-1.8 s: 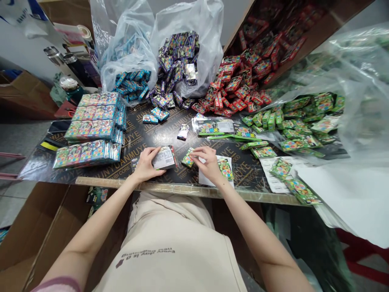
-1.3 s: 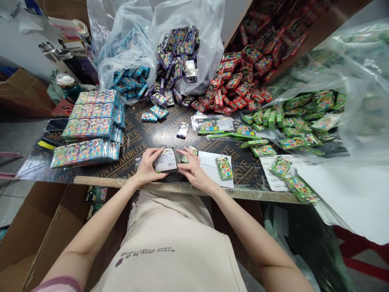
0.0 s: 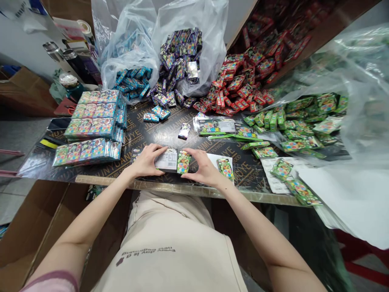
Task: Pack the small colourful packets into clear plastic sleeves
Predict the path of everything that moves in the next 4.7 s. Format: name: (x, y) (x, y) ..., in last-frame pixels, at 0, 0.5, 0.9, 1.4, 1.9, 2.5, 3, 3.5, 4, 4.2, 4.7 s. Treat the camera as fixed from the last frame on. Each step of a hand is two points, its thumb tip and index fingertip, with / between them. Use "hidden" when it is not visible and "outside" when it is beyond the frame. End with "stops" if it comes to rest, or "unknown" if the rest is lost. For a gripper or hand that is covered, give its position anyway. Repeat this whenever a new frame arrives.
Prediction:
clear sleeve with printed card: (159, 161) (169, 150) (173, 160) (170, 159) (171, 160) (180, 164) (180, 163) (179, 163) (169, 163) (166, 163) (168, 160)
left hand: (162, 171)/(169, 148) (169, 147)/(162, 135) (164, 141)/(169, 147) (167, 140)/(167, 138) (170, 141)/(169, 142) (170, 150)/(174, 149) (171, 150)/(174, 151) (170, 149)/(174, 150) (170, 150)/(169, 151) (172, 151)/(169, 152) (165, 148)/(170, 142)
right hand: (182, 174)/(183, 149) (188, 142)/(189, 135) (179, 137)/(184, 135) (183, 140)/(181, 137) (179, 141)/(180, 144) (183, 152)/(178, 150) (232, 157)/(230, 157) (236, 154)/(236, 157) (173, 145)/(180, 146) (170, 144)/(176, 146) (196, 134)/(198, 127)

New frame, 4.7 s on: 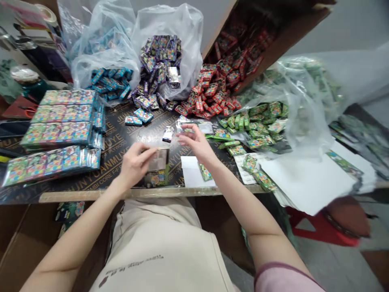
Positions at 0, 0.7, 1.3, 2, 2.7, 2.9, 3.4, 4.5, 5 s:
clear sleeve with printed card: (157, 167) (142, 165) (158, 168) (152, 169) (98, 167) (44, 160) (49, 158) stops
clear sleeve with printed card: (201, 129) (201, 129) (201, 129) (201, 129) (201, 129) (201, 129) (204, 129) (149, 172) (152, 160)
left hand: (152, 154)/(157, 147) (151, 182)/(159, 168) (159, 152)/(160, 145) (160, 157)/(156, 153) (98, 179)/(104, 166) (70, 169)/(74, 158) (125, 160)/(123, 148) (153, 160)/(157, 160) (147, 148)/(145, 158)
right hand: (181, 138)/(182, 131) (203, 157)/(202, 158) (205, 149)/(205, 152) (154, 149)/(153, 134) (174, 129)/(173, 127) (168, 141)/(168, 136) (189, 129)/(186, 125) (167, 155)/(169, 135) (157, 170)/(153, 161)

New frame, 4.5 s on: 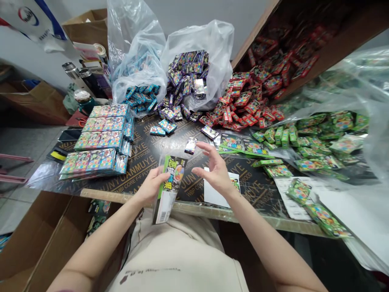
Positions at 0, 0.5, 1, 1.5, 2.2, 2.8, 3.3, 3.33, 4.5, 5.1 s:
clear sleeve with printed card: (168, 187) (172, 174) (180, 168) (182, 181) (184, 183) (185, 183) (160, 177) stops
flat green packet: (235, 186) (235, 186) (235, 186) (235, 186) (235, 186) (235, 186) (235, 185) (236, 185) (261, 186) (261, 186)
white sticker sheet: (219, 191) (219, 191) (219, 191) (219, 191) (219, 191) (219, 191) (219, 191) (219, 191) (231, 200) (222, 201)
left hand: (173, 175)/(177, 174) (168, 161)/(165, 170) (178, 175)/(178, 168) (174, 166)/(178, 167) (179, 171)/(178, 172) (173, 170)/(175, 170) (171, 174)/(169, 173) (180, 176)/(179, 175) (224, 197)/(223, 195) (214, 187)/(212, 185)
right hand: (188, 171)/(191, 149) (177, 186)/(173, 174) (190, 172)/(187, 164) (194, 164)/(192, 161) (192, 170)/(190, 169) (203, 177)/(204, 160) (229, 185)/(237, 170) (231, 185)/(237, 170) (239, 200)/(236, 186) (235, 192)/(235, 193)

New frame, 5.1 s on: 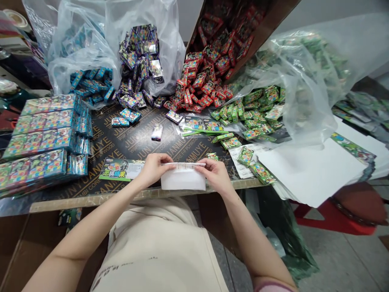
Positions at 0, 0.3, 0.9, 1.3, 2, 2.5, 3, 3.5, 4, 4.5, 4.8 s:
clear sleeve with printed card: (123, 170) (123, 170) (123, 170) (123, 170) (123, 170) (123, 170) (127, 169) (140, 165) (129, 167) (130, 167) (132, 169)
white sticker sheet: (184, 177) (188, 175) (194, 167) (191, 168) stops
left hand: (176, 166)/(175, 165) (174, 164)/(172, 164) (184, 158)/(182, 159) (184, 158)/(182, 159) (182, 157)/(182, 158) (174, 156)/(176, 153) (115, 152)/(109, 155) (125, 157)/(123, 150) (136, 152)/(140, 151) (136, 156)/(134, 153) (139, 153)/(135, 153)
right hand: (193, 167)/(194, 168) (198, 161)/(200, 169) (207, 162)/(212, 148) (189, 156)/(186, 152) (186, 156)/(181, 147) (190, 154)/(193, 142) (178, 149)/(187, 135) (154, 158)/(166, 138) (137, 138)/(143, 99) (132, 147)/(128, 117) (135, 145)/(144, 112)

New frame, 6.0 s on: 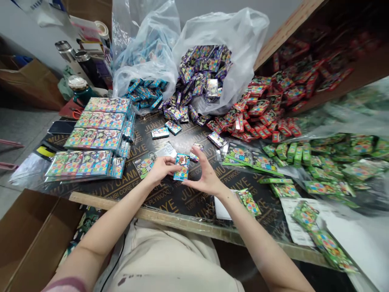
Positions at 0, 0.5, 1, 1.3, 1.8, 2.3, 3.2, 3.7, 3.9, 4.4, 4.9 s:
clear sleeve with printed card: (152, 162) (159, 168) (167, 177) (169, 176) (159, 179) (157, 176) (171, 174) (157, 183) (155, 183) (154, 184) (158, 183)
small blue packet: (181, 167) (198, 166) (193, 180) (190, 176) hidden hidden hidden hidden hidden hidden hidden
small purple packet with white back: (196, 152) (196, 152) (196, 152) (196, 152) (195, 153) (200, 165) hidden hidden hidden hidden hidden
small red packet: hidden hidden hidden hidden hidden hidden hidden hidden (196, 149) (186, 174) (194, 180)
left hand: (185, 169)/(181, 168) (172, 176)/(179, 153) (176, 188)/(188, 162) (178, 188)/(186, 159) (173, 188)/(183, 172) (174, 185)/(181, 168) (185, 186)/(185, 155) (173, 194)/(183, 179) (170, 193)/(180, 178) (184, 164)/(183, 167) (167, 194)/(174, 166)
right hand: (184, 177)/(192, 149) (192, 179)/(209, 151) (192, 191)/(192, 167) (190, 194)/(201, 165) (192, 160)/(193, 138) (196, 173)/(201, 148) (199, 182)/(211, 159) (202, 137)/(202, 122) (195, 157)/(193, 138) (194, 176)/(203, 148) (190, 191)/(199, 163)

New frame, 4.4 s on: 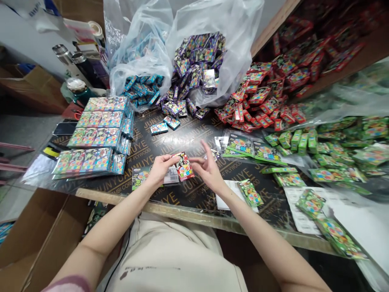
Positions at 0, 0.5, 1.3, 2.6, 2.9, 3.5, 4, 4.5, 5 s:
clear sleeve with printed card: (153, 177) (158, 176) (168, 177) (163, 175) (164, 175) (189, 188) (190, 202) (195, 207) (197, 212)
small red packet: (184, 166) (193, 172) hidden hidden hidden hidden hidden hidden hidden
small green packet: hidden hidden (288, 142) (202, 169) (192, 176) hidden hidden hidden hidden
left hand: (182, 157)/(182, 160) (168, 188)/(174, 160) (178, 184)/(181, 157) (184, 186)/(184, 159) (173, 187)/(179, 155) (178, 168)/(182, 170) (186, 169)/(186, 168) (193, 173)/(190, 168) (191, 176)/(190, 180)
right hand: (191, 168)/(200, 141) (189, 183)/(197, 155) (262, 147)/(290, 135) (198, 179)/(212, 154) (190, 189)/(196, 160) (201, 155)/(209, 147) (205, 170)/(218, 153) (207, 174)/(221, 154) (210, 181)/(221, 166)

